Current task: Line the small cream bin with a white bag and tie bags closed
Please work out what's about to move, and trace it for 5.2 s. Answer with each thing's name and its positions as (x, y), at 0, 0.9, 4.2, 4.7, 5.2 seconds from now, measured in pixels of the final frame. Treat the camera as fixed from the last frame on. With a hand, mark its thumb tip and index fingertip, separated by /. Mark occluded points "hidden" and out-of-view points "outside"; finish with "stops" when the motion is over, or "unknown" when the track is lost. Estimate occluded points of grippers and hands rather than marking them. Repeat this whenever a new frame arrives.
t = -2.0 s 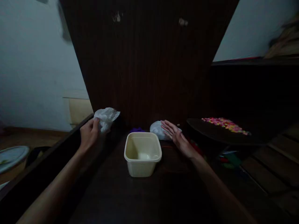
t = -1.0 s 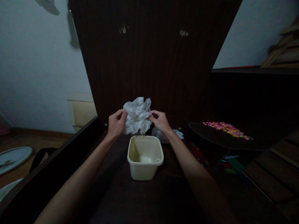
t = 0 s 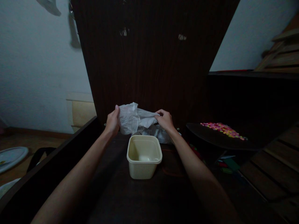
small cream bin: (144, 157) (144, 157) (142, 164) (143, 163) (140, 163)
thin white plastic liner bag: (135, 119) (138, 122) (148, 170) (148, 167) (146, 168)
left hand: (119, 104)/(126, 110) (138, 124)/(140, 106) (140, 169)/(138, 153) (142, 172)/(140, 142) (139, 174)/(132, 132)
right hand: (156, 116)/(155, 115) (140, 123)/(139, 113) (142, 167)/(143, 168) unknown

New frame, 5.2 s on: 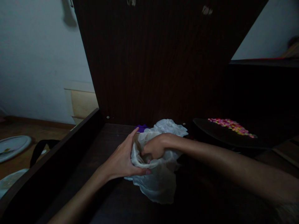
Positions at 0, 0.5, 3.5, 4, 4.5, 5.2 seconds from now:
thin white plastic liner bag: (154, 166) (153, 164) (149, 168) stops
left hand: (148, 172)/(138, 128) (146, 169)/(136, 130) (138, 138)/(148, 134) (147, 136)/(152, 131) (145, 138)/(150, 133) (155, 143)/(156, 146)
right hand: (149, 164)/(144, 165) (164, 156)/(158, 166) unknown

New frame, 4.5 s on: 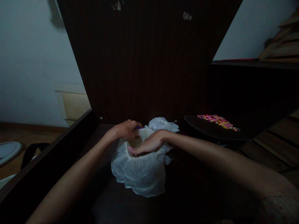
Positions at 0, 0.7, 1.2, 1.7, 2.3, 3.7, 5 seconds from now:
brown bin rim ring: hidden (177, 144) (174, 156) (174, 154) (208, 141) (144, 142) (145, 135)
left hand: (137, 135)/(143, 130) (145, 139)/(146, 143) (156, 152)/(155, 149) (158, 162)/(156, 153) unknown
right hand: (128, 147)/(134, 157) (175, 149)/(169, 138) (177, 171)/(169, 148) (172, 168)/(169, 142) (207, 157)/(206, 130) (157, 159)/(148, 125) (158, 150)/(153, 129)

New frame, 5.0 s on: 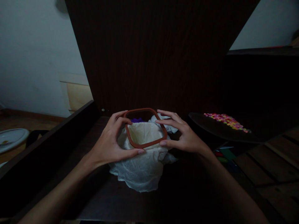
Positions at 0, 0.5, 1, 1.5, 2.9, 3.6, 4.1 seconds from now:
small cream bin: (144, 149) (144, 149) (144, 149) (144, 149) (144, 148) (142, 146) (140, 143)
thin white plastic liner bag: (142, 159) (142, 159) (142, 159) (142, 159) (144, 159) (140, 158) (137, 151)
brown bin rim ring: (146, 128) (146, 124) (145, 134) (146, 136) (145, 137) (142, 135) (140, 132)
left hand: (142, 150)/(133, 125) (143, 142)/(132, 120) (137, 150)/(136, 120) (142, 154)/(136, 124) (138, 150)/(135, 128) (129, 139)/(128, 121) (145, 166)/(139, 166)
right hand: (159, 145)/(155, 122) (162, 134)/(156, 137) (163, 137)/(159, 141) (162, 144)/(155, 123) (158, 153)/(151, 122) (155, 160)/(155, 124) (154, 154)/(158, 124)

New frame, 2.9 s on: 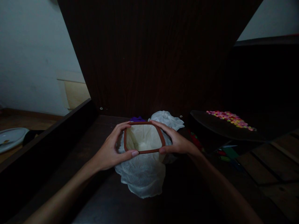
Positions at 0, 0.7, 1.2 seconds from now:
small cream bin: (143, 149) (141, 147) (139, 144)
thin white plastic liner bag: (143, 162) (139, 160) (135, 153)
brown bin rim ring: (144, 138) (141, 135) (139, 132)
left hand: (137, 151)/(133, 128) (127, 140)/(126, 121) (144, 168)/(138, 168)
right hand: (158, 154)/(151, 121) (155, 162)/(155, 123) (153, 155)/(158, 123)

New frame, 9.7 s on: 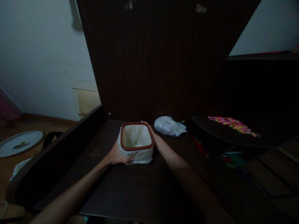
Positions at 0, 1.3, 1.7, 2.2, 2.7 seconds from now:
small cream bin: (137, 143) (122, 118) stops
thin white plastic liner bag: (137, 148) (122, 121) stops
brown bin rim ring: (137, 136) (121, 111) stops
left hand: (134, 159)/(132, 134) (123, 127)/(121, 115) (121, 127)/(108, 110) (122, 130)/(106, 111) (139, 147)/(141, 144)
right hand: (140, 120)/(134, 124) (135, 111)/(130, 117) (138, 132)/(137, 128) (146, 139)/(144, 134) (158, 159)/(156, 147)

